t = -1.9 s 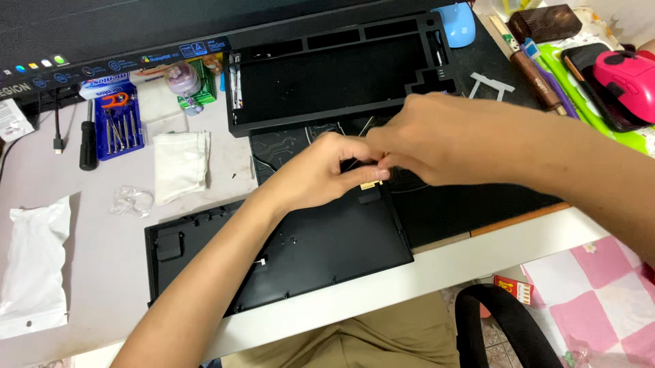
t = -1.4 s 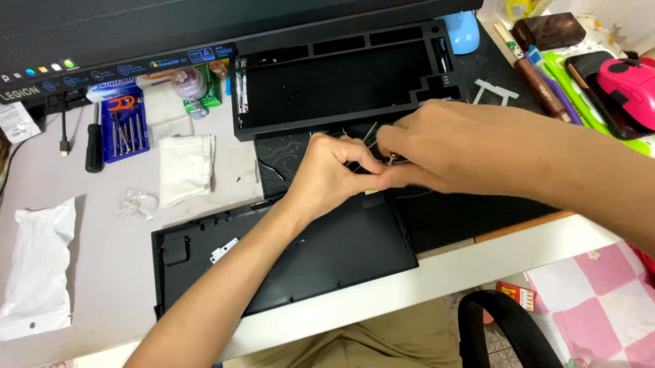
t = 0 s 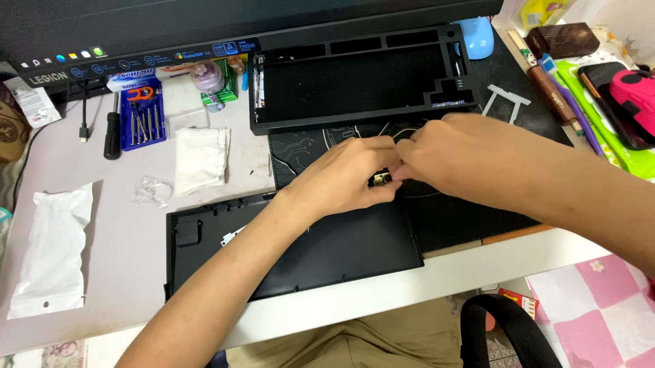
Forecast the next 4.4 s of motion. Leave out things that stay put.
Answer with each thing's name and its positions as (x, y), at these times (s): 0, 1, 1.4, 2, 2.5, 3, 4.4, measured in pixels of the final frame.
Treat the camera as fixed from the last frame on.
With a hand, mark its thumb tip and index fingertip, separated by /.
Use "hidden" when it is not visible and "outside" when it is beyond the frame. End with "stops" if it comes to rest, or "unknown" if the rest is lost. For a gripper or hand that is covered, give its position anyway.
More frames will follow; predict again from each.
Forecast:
silver precision screwdriver: hidden (409, 158) (435, 175) (505, 137) (454, 147) (451, 151) (434, 157)
tiny screw: (252, 172) hidden hidden hidden (398, 165) (405, 165) (407, 165)
left hand: (389, 183)/(388, 181) (288, 219)/(292, 217) (247, 174)/(252, 174) (324, 161)/(326, 162) (389, 170)/(393, 173) (400, 181)/(404, 182) (393, 181)/(403, 174)
right hand: (428, 163)/(431, 167) (395, 170)/(396, 168) (421, 179)/(421, 176) (476, 141)/(487, 130) (441, 157)/(442, 149) (438, 158)/(440, 152) (423, 166)/(421, 163)

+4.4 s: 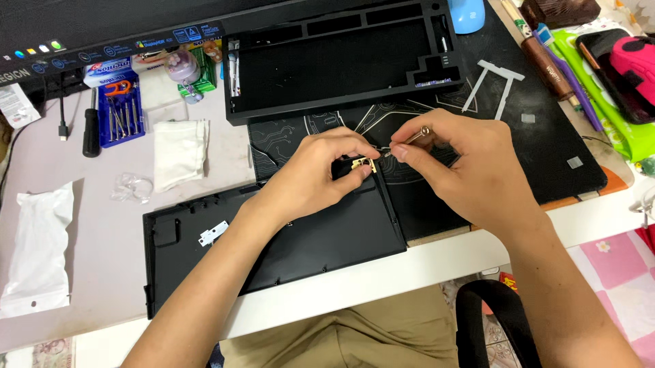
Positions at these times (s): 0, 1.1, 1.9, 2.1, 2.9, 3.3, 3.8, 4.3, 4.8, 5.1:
silver precision screwdriver: (408, 141) hidden (383, 151) (380, 154) (380, 158) (378, 162) stops
left hand: (370, 169)/(380, 161) (353, 168)/(373, 152) (342, 174)/(361, 150) (344, 180)/(361, 152) (344, 184)/(362, 158) (347, 182)/(362, 159) (353, 178)/(354, 172) (357, 184)/(347, 176) (352, 183)/(350, 173) (353, 183)/(357, 171)
right hand: (397, 151)/(395, 147) (437, 130)/(425, 134) (377, 166)/(383, 163) (376, 164)/(379, 159) (371, 168)/(376, 168) (377, 166)/(383, 169) (377, 167)/(379, 164) stops

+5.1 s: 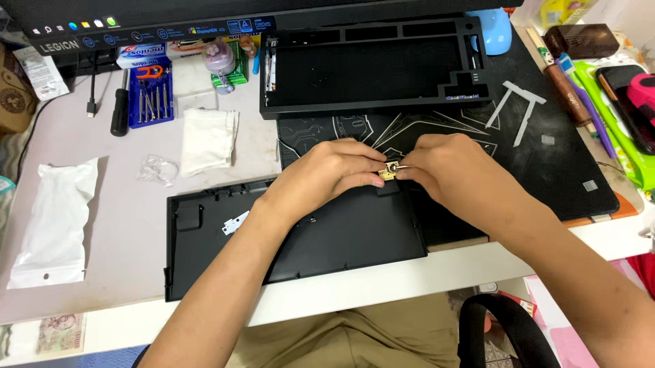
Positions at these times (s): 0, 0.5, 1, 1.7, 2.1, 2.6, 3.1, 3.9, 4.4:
silver precision screwdriver: (402, 168) (450, 131) (421, 146) (414, 149) (417, 145) hidden hidden hidden (395, 176)
left hand: (383, 184)/(387, 173) (397, 189)/(403, 159) (393, 179)/(403, 168) (394, 178)/(403, 165) (393, 179)/(400, 167) (389, 179)/(402, 168) (390, 178)/(399, 170) (390, 175)/(404, 161) (266, 210)/(273, 207)
right hand: (408, 170)/(404, 171) (437, 128)/(425, 141) (416, 148)/(416, 147) (416, 149)/(408, 152) (405, 154)/(415, 149) (397, 145)/(413, 138) (403, 159)/(441, 136) (411, 158)/(441, 159) (408, 184)/(407, 180)

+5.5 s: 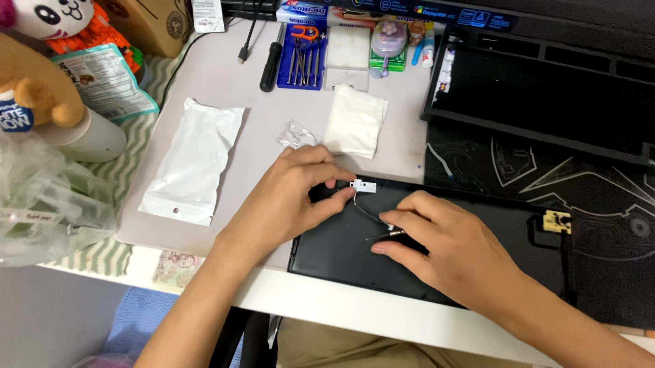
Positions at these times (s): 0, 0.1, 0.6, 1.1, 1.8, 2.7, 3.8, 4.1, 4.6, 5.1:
silver precision screwdriver: (387, 234) (388, 235) (369, 247) (378, 197) (376, 211) (376, 206) (379, 217) (380, 220) (381, 220) (390, 218)
left hand: (353, 194)/(355, 183) (352, 197)/(357, 183) (350, 187)/(357, 180) (352, 186)/(360, 177) (354, 186)/(357, 180) (352, 183)/(357, 177) (352, 186)/(362, 172) (353, 189)/(361, 173) (353, 189)/(362, 166) (350, 192)/(360, 188)
right hand: (378, 250)/(381, 220) (378, 242)/(380, 218) (382, 243)/(369, 222) (384, 192)/(386, 186) (375, 191)/(384, 186) (383, 183)/(388, 190) (381, 198)/(379, 189) (382, 195)/(384, 191) (385, 197)/(383, 194) (391, 197)/(386, 190)

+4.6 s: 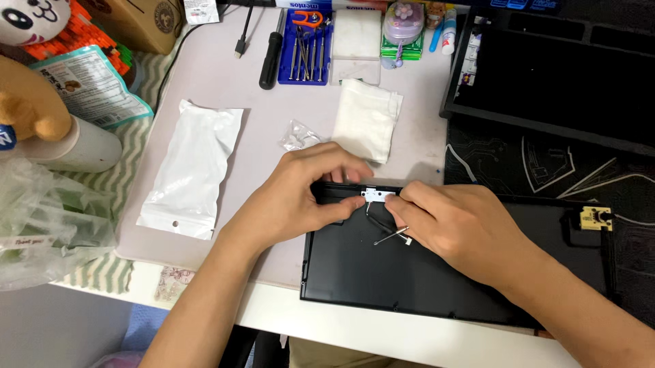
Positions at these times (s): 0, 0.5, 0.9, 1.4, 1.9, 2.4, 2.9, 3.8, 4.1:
silver precision screwdriver: (394, 234) (404, 234) (507, 230) (489, 249) (456, 228) (367, 207) (390, 177) (427, 208) (433, 215)
tiny screw: hidden hidden (479, 252) hidden hidden hidden hidden (369, 186) (372, 190)
left hand: (362, 203)/(372, 178) (359, 206)/(370, 202) (363, 204)/(371, 203) (357, 206)/(366, 203) (349, 206)/(357, 187) (349, 209)/(361, 172) (330, 204)/(350, 182) (357, 189)/(361, 192) (355, 195)/(363, 193)
right hand: (398, 208)/(395, 205) (405, 210)/(400, 202) (505, 225)/(487, 217) (491, 254)/(479, 266) (451, 245)/(446, 248) (378, 200)/(362, 198) (403, 199)/(395, 184) (420, 205)/(408, 203) (420, 210)/(409, 207)

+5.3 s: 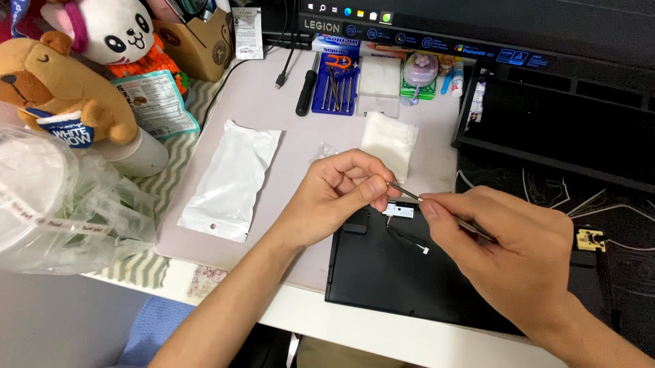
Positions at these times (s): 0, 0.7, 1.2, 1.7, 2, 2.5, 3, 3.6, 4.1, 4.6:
silver precision screwdriver: (442, 213) (439, 206) (435, 195) hidden hidden hidden hidden (492, 190) (409, 233) (424, 215)
tiny screw: (389, 183) (389, 180) (401, 186) hidden hidden hidden hidden (405, 218) hidden hidden
left hand: (384, 184)/(390, 184) (385, 180)/(393, 180) (394, 186)/(397, 186) (406, 212)/(405, 209) (400, 211)/(395, 211) (402, 207)/(407, 208) (399, 208)/(400, 206) (389, 197)/(392, 195) (382, 187)/(387, 186) (382, 193)/(387, 194)
right hand: (431, 200)/(427, 208) (431, 191)/(431, 199) (437, 192)/(435, 189) (419, 216)/(445, 217) (409, 208)/(420, 211) (416, 203)/(439, 208) (416, 203)/(439, 207) (473, 208)/(480, 224) (419, 230)/(407, 229) (429, 221)/(422, 214)

